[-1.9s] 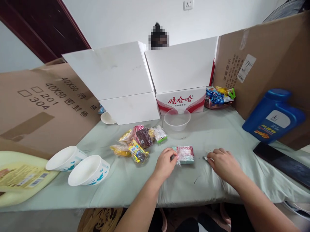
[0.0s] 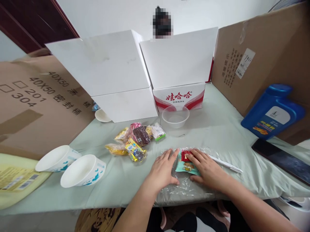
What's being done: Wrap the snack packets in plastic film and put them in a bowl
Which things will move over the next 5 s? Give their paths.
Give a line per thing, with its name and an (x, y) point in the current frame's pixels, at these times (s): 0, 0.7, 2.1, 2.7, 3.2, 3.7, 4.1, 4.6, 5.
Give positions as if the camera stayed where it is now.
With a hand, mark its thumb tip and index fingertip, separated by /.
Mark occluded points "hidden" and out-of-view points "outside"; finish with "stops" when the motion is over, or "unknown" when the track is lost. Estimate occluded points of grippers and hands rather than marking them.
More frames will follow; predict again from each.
red and teal snack packet: (187, 162) (182, 109) (175, 119) stops
clear plastic film sheet: (184, 175) (192, 167) (192, 167) (192, 167) (184, 170) (188, 171) (190, 172) (191, 176) (192, 172)
white paper bowl with teal pattern: (83, 171) (83, 171) (200, 119) stops
white pen: (224, 164) (224, 164) (224, 164) (225, 150) (238, 158) stops
left hand: (177, 185)/(178, 150) (172, 188)/(170, 148) (167, 159)/(168, 147) (177, 170)/(176, 161) (171, 167)/(172, 152) (178, 168)/(176, 147) (174, 165)/(174, 150) (178, 181)/(179, 155) (178, 181)/(178, 155)
right hand: (192, 174)/(186, 156) (183, 114)/(181, 108) (202, 128)/(200, 124) (227, 146)/(223, 143) (190, 161)/(186, 155) (194, 173)/(192, 147) (204, 145)/(204, 140) (204, 140)/(210, 140) (211, 138)/(213, 136)

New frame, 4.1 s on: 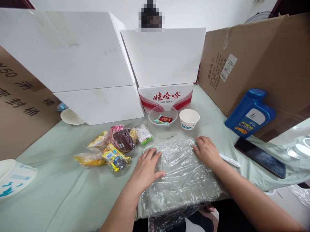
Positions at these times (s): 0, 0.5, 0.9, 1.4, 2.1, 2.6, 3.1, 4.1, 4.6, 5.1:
clear plastic film sheet: (179, 177) (180, 182) (181, 178) (176, 181) (175, 171) (169, 172) (170, 155) (169, 159) (169, 167) (169, 168)
left hand: (162, 171)/(162, 154) (167, 188)/(167, 159) (167, 189)/(167, 159) (160, 171)/(160, 159) (164, 209)/(171, 208) (152, 226)/(161, 190) (146, 161)/(145, 164) (145, 159)/(143, 150) (139, 169)/(146, 167) (145, 169)/(149, 167)
right hand: (193, 146)/(192, 142) (193, 142)/(198, 142) (200, 140)/(201, 138) (198, 160)/(193, 154) (220, 191)/(212, 190) (202, 152)/(199, 152) (197, 148)/(198, 144) (198, 158)/(193, 154) (202, 162)/(190, 156) (201, 163)/(189, 156)

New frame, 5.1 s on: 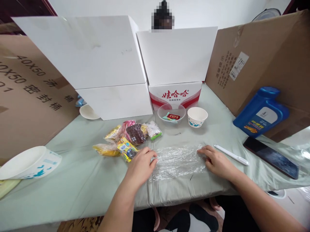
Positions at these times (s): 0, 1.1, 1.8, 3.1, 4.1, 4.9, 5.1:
clear plastic film sheet: (178, 161) (177, 164) (183, 161) (180, 155) (181, 159) (196, 169) (195, 169)
left hand: (156, 161)/(158, 159) (158, 157)/(160, 153) (167, 167)/(171, 156) (151, 172)/(155, 174) (162, 160)/(162, 156) (194, 198)/(209, 190) (194, 199)/(207, 184)
right hand: (209, 159)/(197, 152) (208, 159)/(199, 153) (204, 162)/(199, 153) (214, 162)/(209, 163) (201, 170)/(197, 162) (192, 160)/(194, 161) (184, 155)/(185, 154)

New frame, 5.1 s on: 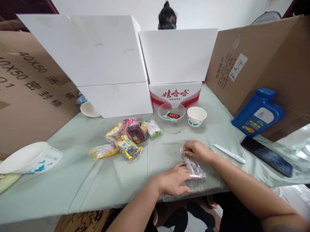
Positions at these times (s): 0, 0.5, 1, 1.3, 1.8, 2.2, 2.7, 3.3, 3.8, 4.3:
clear plastic film sheet: (193, 166) (191, 158) (193, 151) (182, 156) (173, 150) (178, 154) (185, 157) (182, 153) (183, 155) (174, 151)
left hand: (192, 195)/(204, 180) (191, 174)/(193, 170) (189, 163)/(179, 146) (184, 154)/(181, 156) (176, 147)/(174, 145) (179, 149)/(178, 147) (186, 155)/(183, 151) (181, 152)/(177, 150) (173, 153)/(173, 148) (169, 150)/(170, 145)
right hand: (183, 153)/(184, 152) (190, 139)/(192, 141) (198, 133)/(198, 136) (188, 148)/(185, 141) (186, 161)/(181, 148) (183, 166)/(178, 165) (183, 153)/(182, 148) (184, 153)/(183, 145) (183, 154)/(183, 144) (181, 165)/(172, 157)

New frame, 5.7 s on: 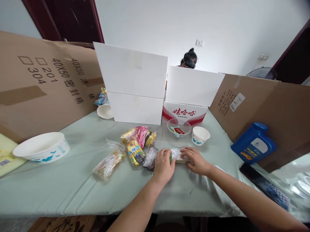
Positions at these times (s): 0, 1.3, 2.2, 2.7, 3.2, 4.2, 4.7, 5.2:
green-edged wafer packet: (178, 155) (186, 160) (189, 172) (188, 169) (191, 171) (190, 168) (193, 167) (188, 171)
clear plastic film sheet: (177, 154) (186, 159) (190, 169) (188, 167) (191, 168) (192, 164) (197, 169) (194, 185)
left hand: (172, 159)/(174, 153) (177, 166)/(180, 164) (182, 167)/(184, 164) (176, 166)/(181, 156) (173, 160)/(175, 161) (177, 163)/(179, 163) (181, 168)/(184, 167) (179, 185)/(182, 168)
right hand: (189, 163)/(180, 156) (193, 168)/(192, 156) (196, 167)/(191, 165) (194, 168)/(190, 163) (204, 161)/(210, 164) (198, 164)/(196, 159) (200, 173)/(197, 163) (192, 177)/(187, 167)

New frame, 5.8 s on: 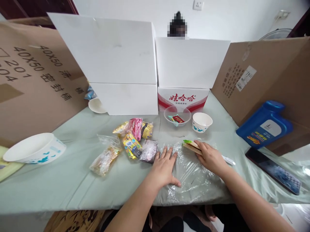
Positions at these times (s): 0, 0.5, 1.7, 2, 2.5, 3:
white pen: (224, 159) hidden (215, 153) (231, 155) hidden hidden
green-edged wafer packet: (193, 147) (176, 111) (177, 117) stops
clear plastic film sheet: (191, 174) (194, 172) (194, 172) (194, 165) (196, 162) (193, 153)
left hand: (179, 188)/(177, 153) (181, 186)/(176, 153) (179, 168)/(178, 155) (178, 166)/(178, 155) (171, 155)/(175, 156) (171, 153)/(170, 158)
right hand: (198, 152)/(195, 141) (178, 114)/(179, 107) (220, 153)/(214, 149) (234, 161)/(225, 149) (219, 151)/(217, 146) (219, 153)/(219, 145)

